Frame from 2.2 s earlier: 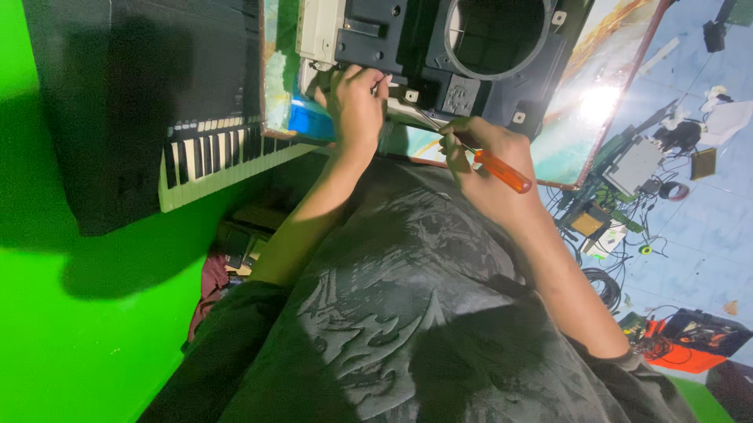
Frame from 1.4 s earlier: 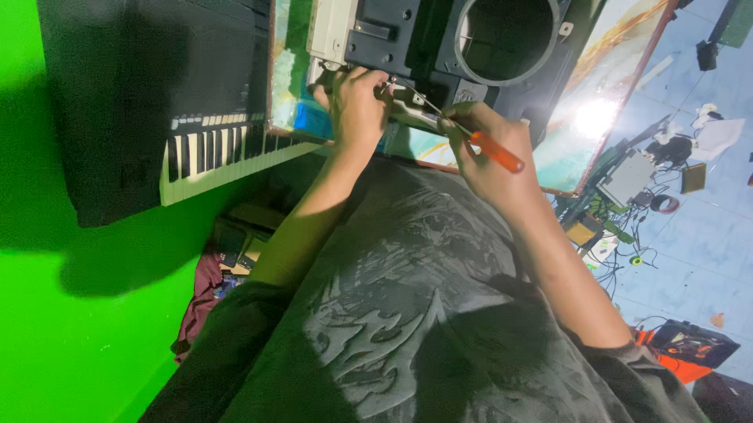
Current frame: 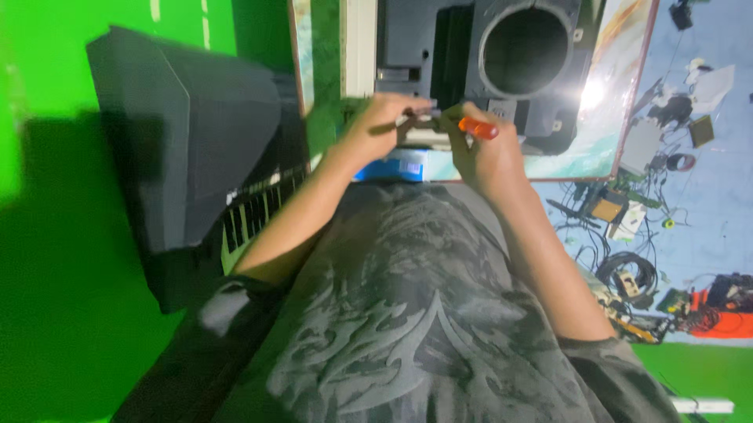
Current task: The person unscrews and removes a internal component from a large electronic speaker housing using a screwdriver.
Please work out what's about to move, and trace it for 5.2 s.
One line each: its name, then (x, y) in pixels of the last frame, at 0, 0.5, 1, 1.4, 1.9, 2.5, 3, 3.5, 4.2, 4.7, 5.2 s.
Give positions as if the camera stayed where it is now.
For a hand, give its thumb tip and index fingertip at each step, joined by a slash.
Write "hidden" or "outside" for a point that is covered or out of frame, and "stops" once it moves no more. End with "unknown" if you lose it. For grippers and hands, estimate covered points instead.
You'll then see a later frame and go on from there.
orange-handled screwdriver: (468, 125) (455, 119) (446, 106) (447, 106) hidden hidden hidden (459, 116) (454, 117) (451, 118) hidden
left hand: (417, 111)/(432, 100) (433, 117)/(445, 106) (436, 118)/(447, 92) (445, 126)/(454, 105) (444, 130)/(456, 120) (446, 138)/(454, 127) (452, 135)/(452, 126) (441, 130)/(453, 113) (441, 127)/(450, 118) (446, 122)/(456, 111) (446, 129)/(460, 111)
right hand: (451, 126)/(451, 117) (452, 139)/(452, 73) (446, 119)/(465, 106) (430, 116)/(464, 105) (455, 123)/(475, 111) (450, 137)/(458, 128) (462, 134)/(460, 118) (455, 127)/(470, 96) (455, 134)/(459, 111) (465, 123)/(470, 104) (460, 129)/(458, 105)

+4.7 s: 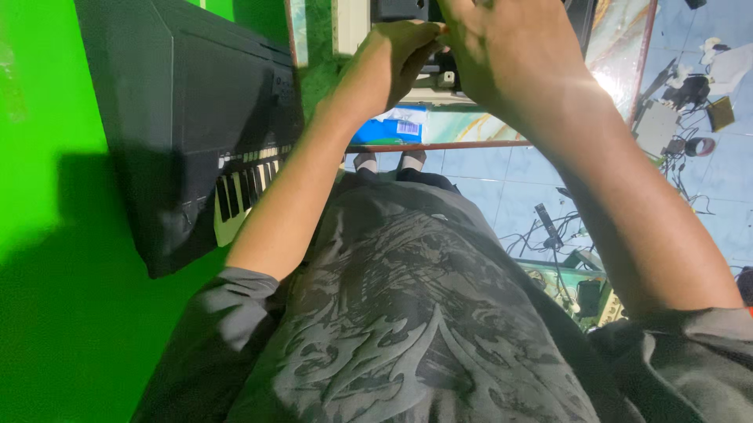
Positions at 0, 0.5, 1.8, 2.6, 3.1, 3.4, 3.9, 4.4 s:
orange-handled screwdriver: (442, 33) hidden hidden hidden (438, 34) (380, 27) (343, 41) outside
left hand: (439, 46)/(450, 31) (440, 57)/(454, 33) (439, 49)/(447, 28) (435, 53)/(446, 39) (432, 52)/(444, 27) (405, 23)/(401, 27) (378, 26)/(369, 36) (391, 5)/outside
right hand: (456, 30)/(461, 4) (451, 36)/(448, 6) (454, 30)/(454, 13) (454, 48)/(447, 31) (438, 63)/(457, 37) (471, 35)/(492, 44) (517, 25)/(528, 36) (539, 31)/outside

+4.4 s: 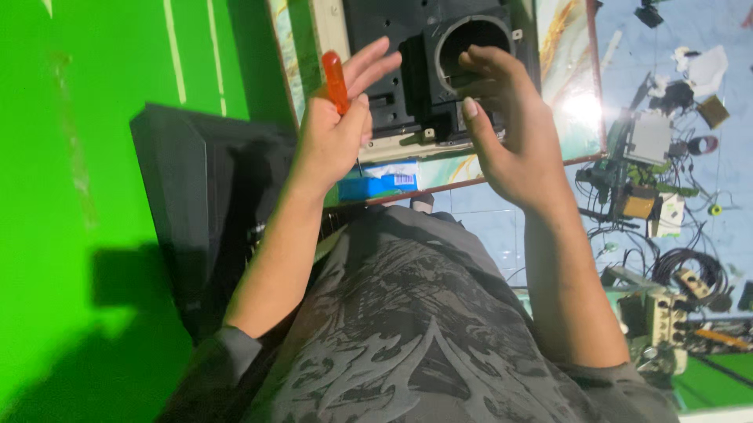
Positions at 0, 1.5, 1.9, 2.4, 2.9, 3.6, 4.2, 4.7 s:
orange-handled screwdriver: (340, 100) (747, 236) outside outside outside outside outside outside
left hand: (361, 104)/(378, 47) outside outside outside outside outside outside outside
right hand: (466, 104)/(478, 52) outside outside outside outside outside outside outside

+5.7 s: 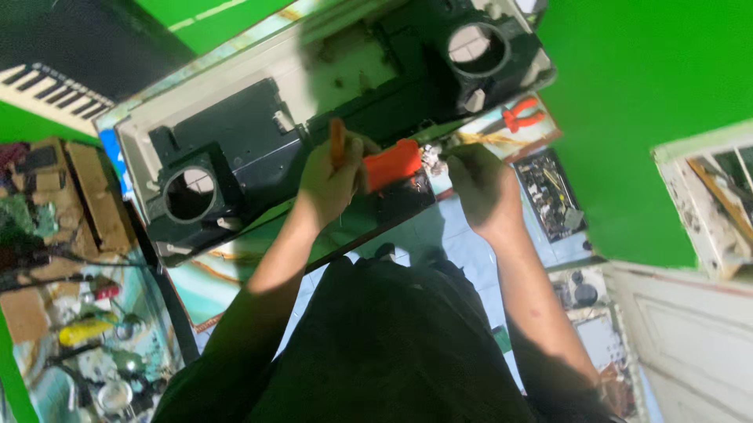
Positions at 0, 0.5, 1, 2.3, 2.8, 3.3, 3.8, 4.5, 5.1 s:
orange-handled screwdriver: (338, 155) (374, 138) (364, 167) (378, 203) (377, 205) (378, 204) (376, 207) (382, 212) (377, 214)
left hand: (359, 145)/(371, 149) (377, 152)/(376, 134) (378, 165)/(377, 167) (378, 212)/(375, 197) (379, 212)/(379, 196) (380, 211)/(381, 197) (380, 213)/(379, 194) (401, 218)/(385, 208) (389, 204)/(385, 212)
right hand: (455, 165)/(452, 157) (425, 135)/(419, 124) (400, 152)/(392, 147) (399, 211)/(382, 213) (399, 209)/(393, 212) (403, 211)/(394, 215) (411, 203)/(396, 206) (416, 203)/(413, 206) (407, 191)/(408, 196)

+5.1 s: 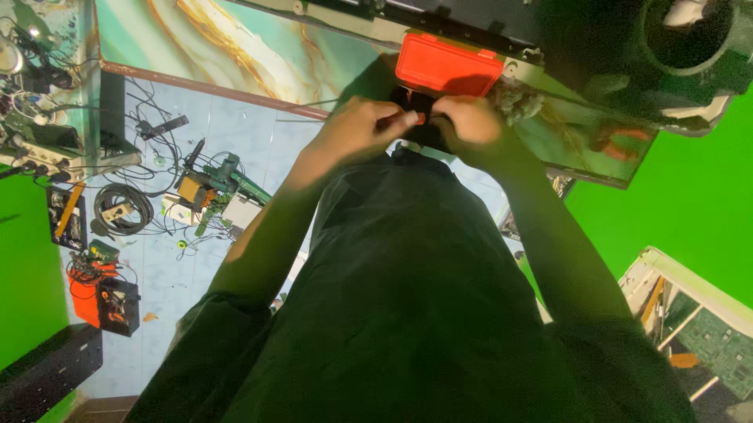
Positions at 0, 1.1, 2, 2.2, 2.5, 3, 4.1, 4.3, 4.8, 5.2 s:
orange-handled screwdriver: (386, 120) (450, 103) (206, 191) (122, 220) (48, 225) outside outside outside outside outside
small metal screw: hidden hidden (106, 175) (53, 210) (40, 230) outside hidden hidden hidden hidden
left hand: (407, 121)/(396, 123) (436, 80)/(441, 90) (102, 180)/(94, 166) (53, 216)/(48, 206) (37, 231)/(30, 222) outside outside outside outside outside
right hand: (438, 119)/(434, 125) (437, 131)/(446, 102) (199, 199)/(194, 183) (119, 223)/(112, 211) (42, 231)/(38, 217) outside outside outside outside outside

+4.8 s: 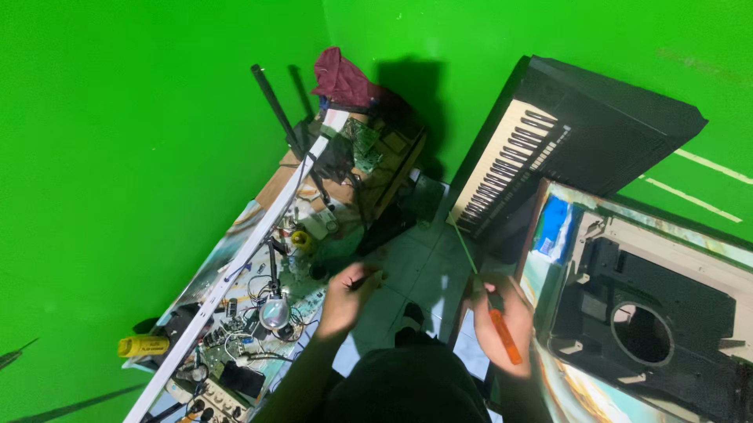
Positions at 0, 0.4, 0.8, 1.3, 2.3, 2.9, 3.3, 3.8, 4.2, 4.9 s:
orange-handled screwdriver: (492, 308) (513, 245) (537, 226) (565, 194) (651, 305) (625, 312) (633, 303) (606, 272) (613, 268) (669, 268)
left hand: (376, 279)/(379, 268) (394, 227)/(394, 217) (450, 189)/(449, 185) (515, 149)/(519, 149) (609, 241)/(612, 243) (598, 276)/(603, 283) (607, 280)/(619, 292) (611, 282)/(612, 288) (610, 280)/(609, 282) (638, 269)/(622, 269)
right hand: (484, 287)/(482, 277) (509, 232)/(503, 220) (524, 205)/(525, 195) (568, 170)/(572, 170) (670, 287)/(674, 291) (647, 301)/(646, 307) (641, 285)/(640, 291) (627, 283)/(624, 290) (614, 282)/(608, 284) (589, 288)/(594, 288)

